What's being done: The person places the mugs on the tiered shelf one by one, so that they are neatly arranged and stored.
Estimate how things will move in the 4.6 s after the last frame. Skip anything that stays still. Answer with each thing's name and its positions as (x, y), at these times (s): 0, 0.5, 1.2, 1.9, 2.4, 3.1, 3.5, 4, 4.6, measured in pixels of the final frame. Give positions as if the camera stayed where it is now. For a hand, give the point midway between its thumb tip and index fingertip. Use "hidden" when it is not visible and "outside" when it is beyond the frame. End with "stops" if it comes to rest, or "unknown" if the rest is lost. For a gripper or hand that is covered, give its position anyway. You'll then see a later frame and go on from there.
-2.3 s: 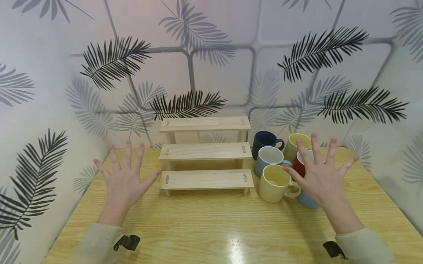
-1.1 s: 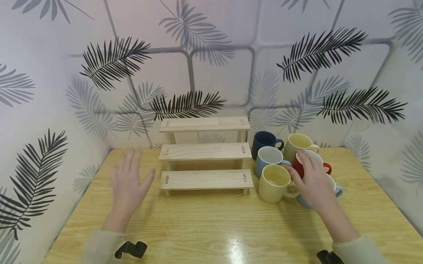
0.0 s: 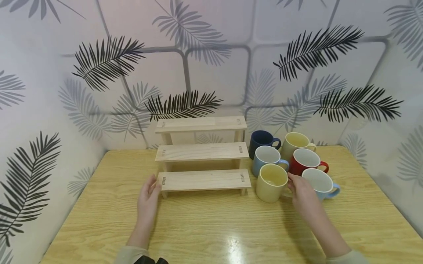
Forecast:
pale yellow mug: (271, 183) (271, 183) (271, 183) (269, 185) (269, 185) (266, 177) (250, 162) (214, 141) (179, 115)
right hand: (283, 175) (280, 180) (279, 181) (280, 183) (280, 178) (280, 167) (264, 151) (228, 129) (193, 104)

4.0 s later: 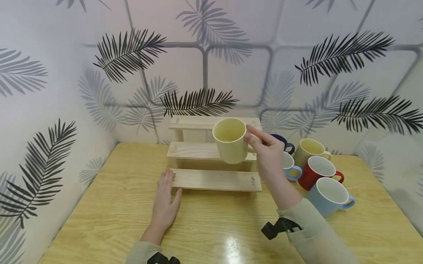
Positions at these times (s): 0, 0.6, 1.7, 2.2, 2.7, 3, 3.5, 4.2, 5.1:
pale yellow mug: (231, 141) (196, 112) (180, 107) (184, 107) stops
right hand: (245, 130) (210, 102) (190, 96) (196, 99) (200, 101) (206, 104) (221, 136) (255, 163) (306, 181)

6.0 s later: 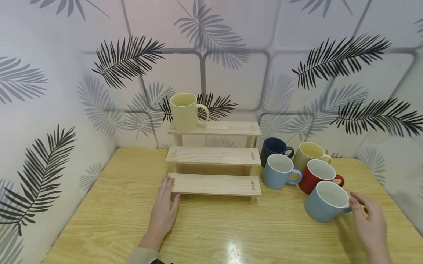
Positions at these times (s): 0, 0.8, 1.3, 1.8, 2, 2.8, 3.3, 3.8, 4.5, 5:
light blue mug: (327, 201) (327, 201) (326, 202) (327, 202) (326, 202) (314, 176) (288, 153) (262, 128) (242, 115) (239, 111)
right hand: (341, 190) (337, 192) (338, 194) (339, 192) (338, 191) (326, 166) (301, 142) (274, 116) (249, 103) (246, 99)

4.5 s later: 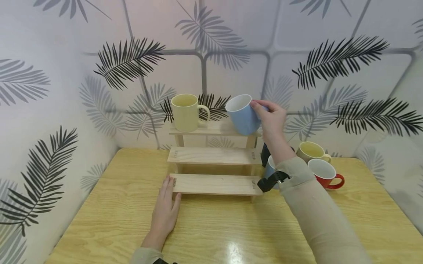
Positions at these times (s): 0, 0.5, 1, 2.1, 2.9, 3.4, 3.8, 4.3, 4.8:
right hand: (250, 104) (247, 100) (254, 102) (260, 106) (273, 135) (277, 152) (280, 160) (284, 164) (284, 165)

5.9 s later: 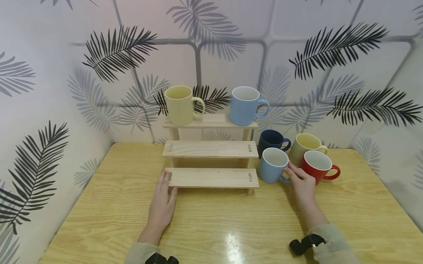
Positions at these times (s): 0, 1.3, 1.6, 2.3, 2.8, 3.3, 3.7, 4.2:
light blue mug: (273, 166) (276, 168) (282, 167) (253, 155) (212, 146) (182, 138) (170, 136) (172, 136)
right hand: (282, 162) (285, 160) (291, 159) (266, 148) (224, 138) (194, 130) (182, 127) (186, 129)

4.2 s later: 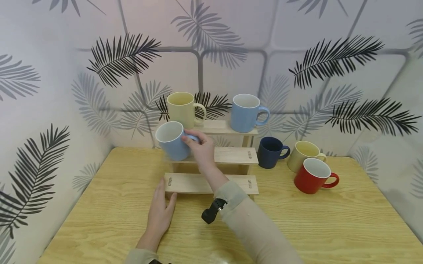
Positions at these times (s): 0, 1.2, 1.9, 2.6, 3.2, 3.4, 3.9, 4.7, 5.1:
right hand: (187, 133) (199, 138) (226, 150) (261, 160) (298, 168) (310, 167) (327, 164) (321, 169) (317, 170)

